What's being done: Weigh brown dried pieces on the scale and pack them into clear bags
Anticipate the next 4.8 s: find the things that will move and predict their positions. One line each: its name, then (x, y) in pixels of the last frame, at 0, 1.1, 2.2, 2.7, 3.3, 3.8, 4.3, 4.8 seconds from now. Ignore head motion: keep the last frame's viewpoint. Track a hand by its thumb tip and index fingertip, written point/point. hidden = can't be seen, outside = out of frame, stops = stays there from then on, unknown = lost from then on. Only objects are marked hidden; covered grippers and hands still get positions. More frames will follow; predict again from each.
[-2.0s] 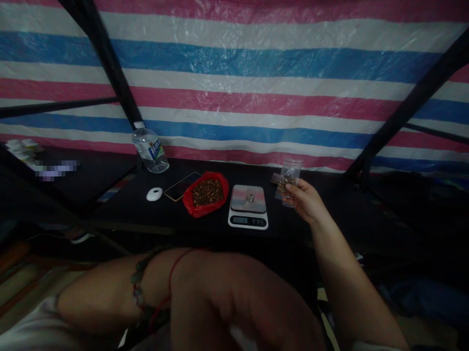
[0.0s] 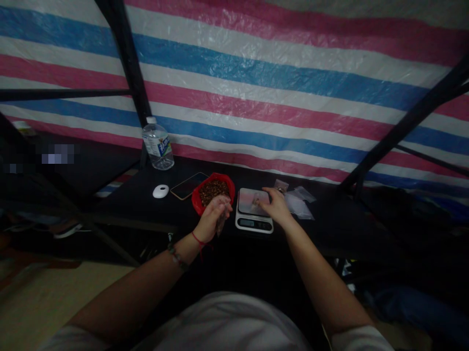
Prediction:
small clear zip bag of brown dried pieces: (221, 220) (237, 220) (216, 220) (218, 223) (230, 224) (248, 222) (240, 225) (243, 226)
left hand: (224, 204)/(228, 201) (246, 231)/(241, 219) (212, 197)/(236, 204) (218, 209)/(234, 204) (227, 212)/(243, 202) (249, 225)/(248, 220) (240, 213)/(238, 215) (243, 216)/(243, 216)
right hand: (258, 201)/(261, 191) (245, 223)/(238, 210) (265, 201)/(269, 185) unknown

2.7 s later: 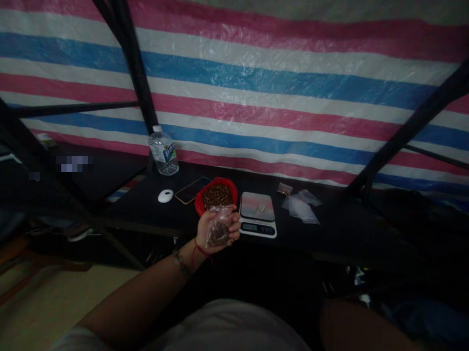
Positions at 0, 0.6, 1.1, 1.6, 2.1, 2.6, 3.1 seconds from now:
small clear zip bag of brown dried pieces: (219, 226) (231, 228) (249, 225) (241, 228) (245, 230) (246, 233) (247, 224)
left hand: (219, 212)/(235, 207) (228, 216)/(244, 206) (250, 228)/(250, 224) (241, 217)/(240, 218) (244, 220)/(245, 219) (247, 225)/(248, 225) (238, 214)/(238, 215)

